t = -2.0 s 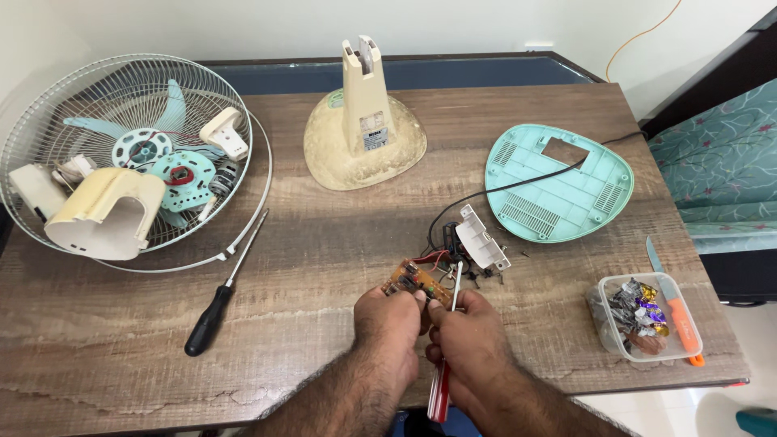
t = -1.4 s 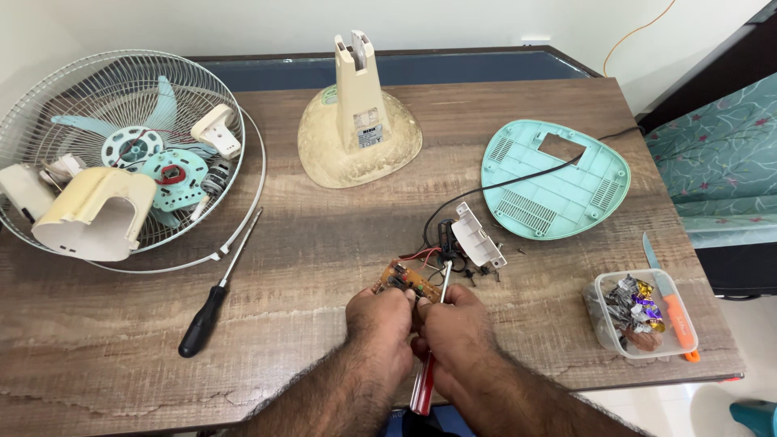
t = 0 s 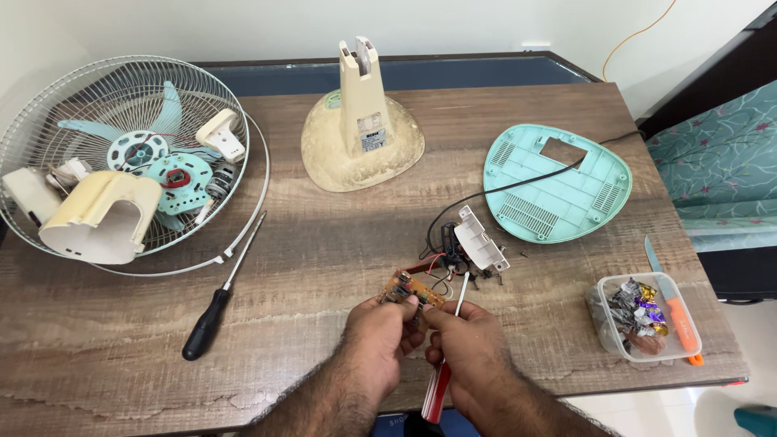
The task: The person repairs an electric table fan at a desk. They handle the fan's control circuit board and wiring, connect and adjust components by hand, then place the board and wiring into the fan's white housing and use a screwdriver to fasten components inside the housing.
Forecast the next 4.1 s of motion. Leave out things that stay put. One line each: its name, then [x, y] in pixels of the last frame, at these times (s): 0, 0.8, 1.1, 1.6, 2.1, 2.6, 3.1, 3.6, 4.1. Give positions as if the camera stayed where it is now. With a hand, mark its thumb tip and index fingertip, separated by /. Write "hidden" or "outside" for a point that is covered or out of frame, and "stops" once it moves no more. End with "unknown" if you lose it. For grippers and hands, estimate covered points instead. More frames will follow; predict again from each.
red-handled screwdriver: [442, 361] [443, 362] [443, 359] [445, 357] [448, 356] [463, 312] [465, 300] [470, 309] [468, 309]
left hand: [414, 299]/[414, 301] [414, 299]/[414, 300] [409, 296]/[415, 296] [409, 299]/[407, 293] [412, 295]/[410, 293] [416, 289]/[413, 288] [410, 305]/[411, 290] [405, 308]/[409, 284] [420, 307]/[422, 288]

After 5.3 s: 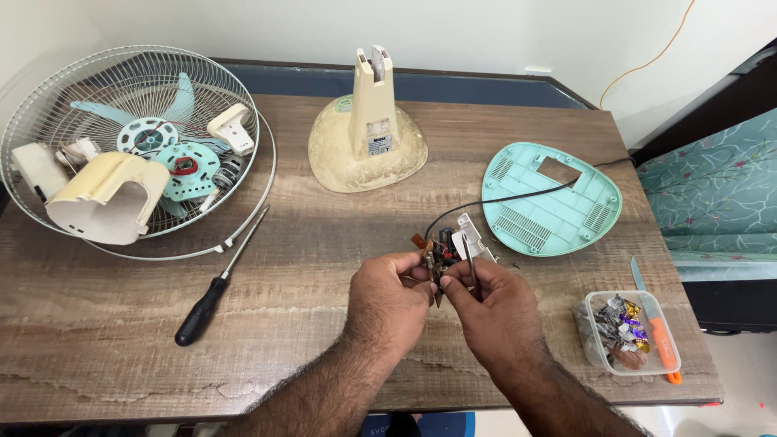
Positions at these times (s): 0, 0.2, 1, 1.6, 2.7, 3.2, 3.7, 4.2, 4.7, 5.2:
orange circuit board with wires: [433, 269] [435, 268] [428, 270] [427, 265] [416, 262] [404, 276] [404, 271] [418, 268] [424, 271] [424, 271]
red-handled screwdriver: [476, 289] [478, 285] [462, 292] [458, 291] [452, 280] [430, 272] [426, 263] [452, 259] [473, 280] [478, 284]
left hand: [430, 287]/[433, 277] [433, 285]/[430, 274] [428, 286]/[426, 281] [430, 283]/[432, 269] [418, 287]/[409, 266] [400, 283]/[410, 283] [398, 272]/[409, 269] [422, 282]/[416, 256] [425, 282]/[431, 266] [426, 279]/[424, 270]
right hand: [444, 281]/[445, 285] [447, 281]/[448, 286] [437, 276]/[439, 283] [437, 277]/[436, 278] [429, 290]/[428, 283] [414, 299]/[418, 290] [409, 302]/[416, 284] [422, 287]/[429, 275] [434, 285]/[436, 274] [428, 285]/[434, 267]

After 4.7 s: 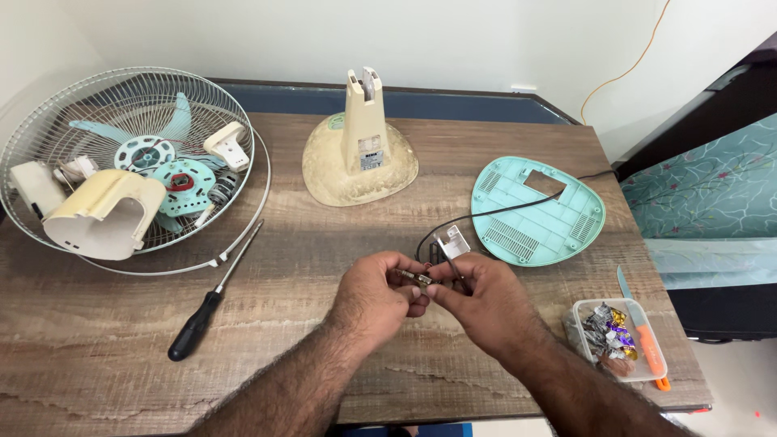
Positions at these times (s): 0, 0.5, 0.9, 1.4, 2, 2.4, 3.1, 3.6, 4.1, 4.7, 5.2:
orange circuit board with wires: [419, 280] [419, 280] [419, 283] [418, 277] [413, 280] [407, 275] [428, 262] [427, 276] [426, 280] [425, 288] [425, 292]
red-handled screwdriver: [463, 283] [464, 285] [461, 284] [535, 317] [515, 313] [527, 306] stops
left hand: [420, 290]/[426, 275] [421, 288]/[419, 279] [410, 279]/[416, 279] [402, 271]/[409, 275] [401, 269]/[408, 272] [398, 268]/[407, 273] [424, 261]/[431, 263] [420, 286]/[436, 263] [415, 282]/[434, 264] [419, 292]/[431, 277] [422, 292]/[417, 283]
right hand: [428, 293]/[431, 284] [423, 293]/[429, 277] [421, 293]/[424, 276] [527, 312]/[535, 295] [519, 305]/[536, 288] [524, 278]/[537, 274] [437, 261]/[440, 269] [437, 283]/[433, 283] [433, 286]/[434, 285] [437, 300]/[437, 294] [442, 308]/[440, 300]

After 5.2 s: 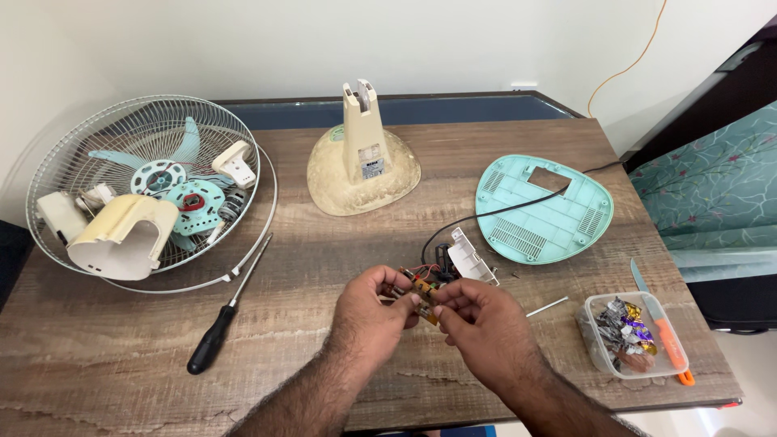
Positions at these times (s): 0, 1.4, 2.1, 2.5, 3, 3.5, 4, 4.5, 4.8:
orange circuit board with wires: [419, 297] [407, 292] [393, 293] [390, 297] [396, 301] [404, 297] [403, 301] [402, 308] [400, 308]
orange-handled knife: [660, 320] [661, 323] [654, 255] [449, 327] [460, 336] [473, 331] [471, 335] [465, 339] [469, 345]
left hand: [416, 297]/[411, 289] [399, 299]/[400, 281] [385, 303]/[385, 286] [384, 308]/[384, 292] [385, 310]/[388, 293] [394, 311]/[397, 301] [394, 312]/[398, 301] [390, 321]/[394, 309] [387, 320]/[392, 310]
right hand: [436, 312]/[435, 304] [653, 318]/[666, 314] [645, 273]/[642, 258] [438, 325]/[441, 325] [420, 322]/[429, 323] [412, 319]/[441, 333] [409, 317]/[442, 339] [407, 326]/[436, 352] [410, 330]/[434, 346]

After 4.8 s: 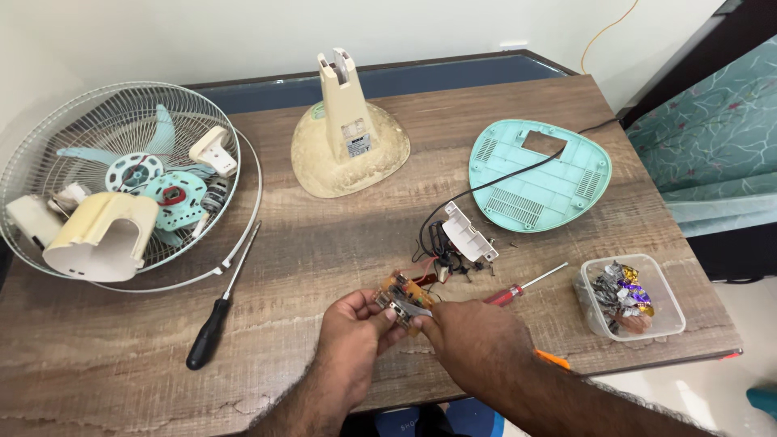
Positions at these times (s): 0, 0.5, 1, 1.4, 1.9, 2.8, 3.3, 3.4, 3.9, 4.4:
orange-handled knife: [478, 333] [489, 342] [486, 349] [487, 345] [487, 344] [547, 348] [653, 298] [689, 280] hidden hidden
left hand: [391, 311]/[395, 300] [392, 322]/[394, 308] [394, 324]/[393, 316] [393, 325]/[395, 318] [397, 318]/[396, 310] [390, 310]/[396, 298] stops
right hand: [416, 322]/[442, 336] [412, 350]/[454, 349] [413, 345]/[455, 355] [411, 353]/[459, 358] [413, 340]/[453, 347] [507, 344]/[530, 348] [625, 297]/[633, 295] [667, 286]/[664, 277] [680, 271]/[678, 258] [631, 247]/[642, 235]

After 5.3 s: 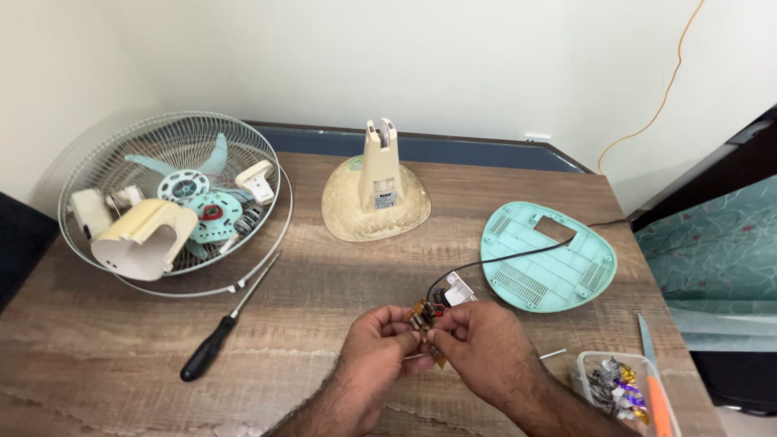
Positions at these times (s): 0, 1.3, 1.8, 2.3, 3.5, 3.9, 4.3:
orange circuit board with wires: [427, 330] [458, 335] [453, 329] [452, 318] [397, 337] [365, 342] [350, 335]
left hand: [418, 335]/[421, 320] [459, 347]/[456, 334] [459, 348]/[451, 332] [461, 330]/[451, 324] [381, 339]/[386, 333] [345, 344]/[355, 337] [324, 340]/[336, 339]
right hand: [432, 338]/[434, 339] [469, 350]/[468, 356] [463, 348]/[470, 343] [461, 337]/[465, 342] [462, 357]/[466, 330] [439, 387]/[448, 365] [404, 413]/[420, 388]

